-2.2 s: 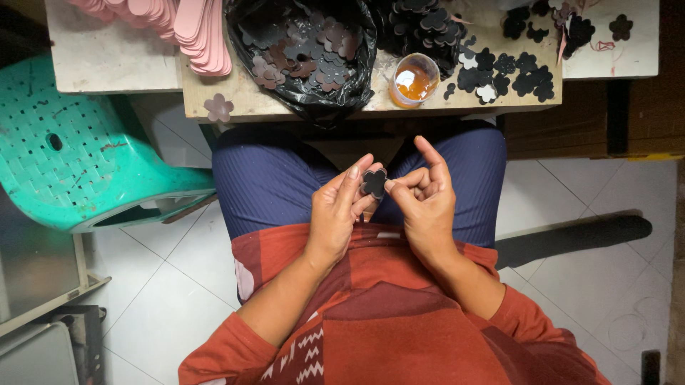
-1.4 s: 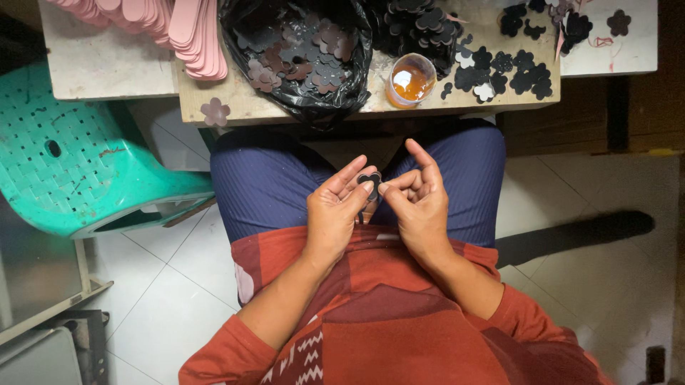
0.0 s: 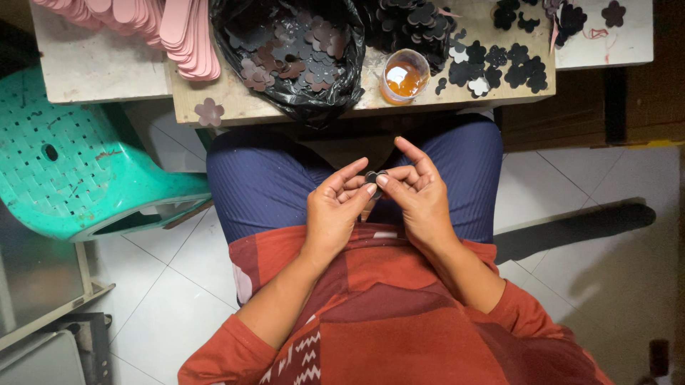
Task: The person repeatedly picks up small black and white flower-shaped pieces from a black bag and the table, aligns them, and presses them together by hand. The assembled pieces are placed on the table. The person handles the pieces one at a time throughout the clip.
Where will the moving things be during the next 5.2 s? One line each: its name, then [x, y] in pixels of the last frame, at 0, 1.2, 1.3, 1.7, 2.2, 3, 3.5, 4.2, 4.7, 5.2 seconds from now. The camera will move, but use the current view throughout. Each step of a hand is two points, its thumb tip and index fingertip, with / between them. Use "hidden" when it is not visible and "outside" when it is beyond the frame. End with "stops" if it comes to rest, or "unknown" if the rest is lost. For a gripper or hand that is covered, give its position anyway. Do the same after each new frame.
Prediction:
layered black flower piece: [375, 181] [375, 181] [374, 179] [373, 178] [371, 178] [368, 182] [363, 178] [368, 164] [369, 156] outside
left hand: [371, 189]/[364, 160] [369, 184]/[367, 160] [369, 181]/[367, 161] [364, 177]/[360, 153] [364, 182]/[361, 156] [367, 181]/[364, 158] [361, 178]/[357, 157] [363, 163]/[363, 148] [356, 161]/[357, 144] [347, 163]/[350, 149]
right hand: [384, 178]/[398, 142] [385, 177]/[402, 140] [383, 178]/[401, 139] [374, 191]/[390, 143] [384, 180]/[402, 138] [382, 181]/[397, 140] [373, 190]/[388, 140] [375, 173]/[387, 129] [381, 157]/[400, 113] outside

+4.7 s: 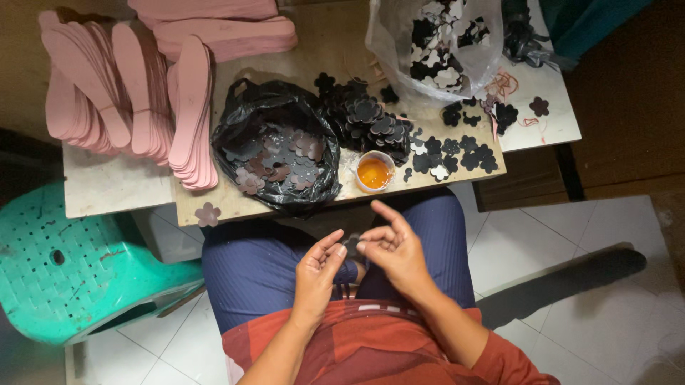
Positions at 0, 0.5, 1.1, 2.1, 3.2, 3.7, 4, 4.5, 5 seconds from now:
layered black flower piece: [352, 246] [381, 116] hidden hidden hidden hidden hidden hidden hidden
black flower piece with white backing: hidden hidden hidden [408, 199] [353, 258] stops
left hand: [341, 251]/[342, 234] [334, 252]/[336, 238] [331, 252]/[334, 242] [362, 256]/[362, 239] [341, 260]/[343, 242] [337, 259]/[340, 242] [339, 259]/[342, 242] [342, 259]/[344, 240] [343, 251]/[345, 233]
right hand: [363, 247]/[376, 205] [389, 118]/[421, 74] [444, 119]/[478, 83] [422, 201]/[444, 159] [369, 272]/[354, 258] [370, 274]/[354, 261] [379, 261]/[366, 246] [370, 261]/[381, 234] [369, 259]/[379, 230]

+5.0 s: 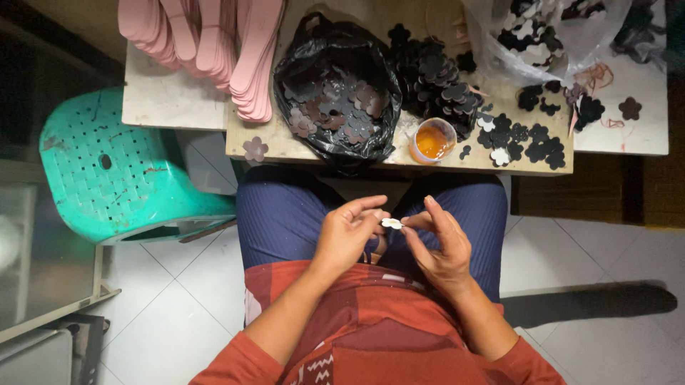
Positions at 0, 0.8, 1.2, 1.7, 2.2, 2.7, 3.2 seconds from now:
black flower piece with white backing: [392, 224] [388, 204] stops
dark brown flower piece: hidden hidden [349, 98] [327, 108] [336, 112] [334, 109] [342, 127]
left hand: [379, 214]/[384, 197] [375, 88]/[375, 76] [341, 86]/[343, 87] [344, 101]/[333, 86] [345, 101]/[343, 97] [348, 109]/[340, 93] [350, 126]/[351, 118]
right hand: [407, 227]/[428, 197] [399, 208]/[405, 179] [396, 208]/[404, 177] [396, 208]/[405, 178] [398, 208]/[407, 178] [399, 208]/[410, 176] [402, 210]/[424, 175]

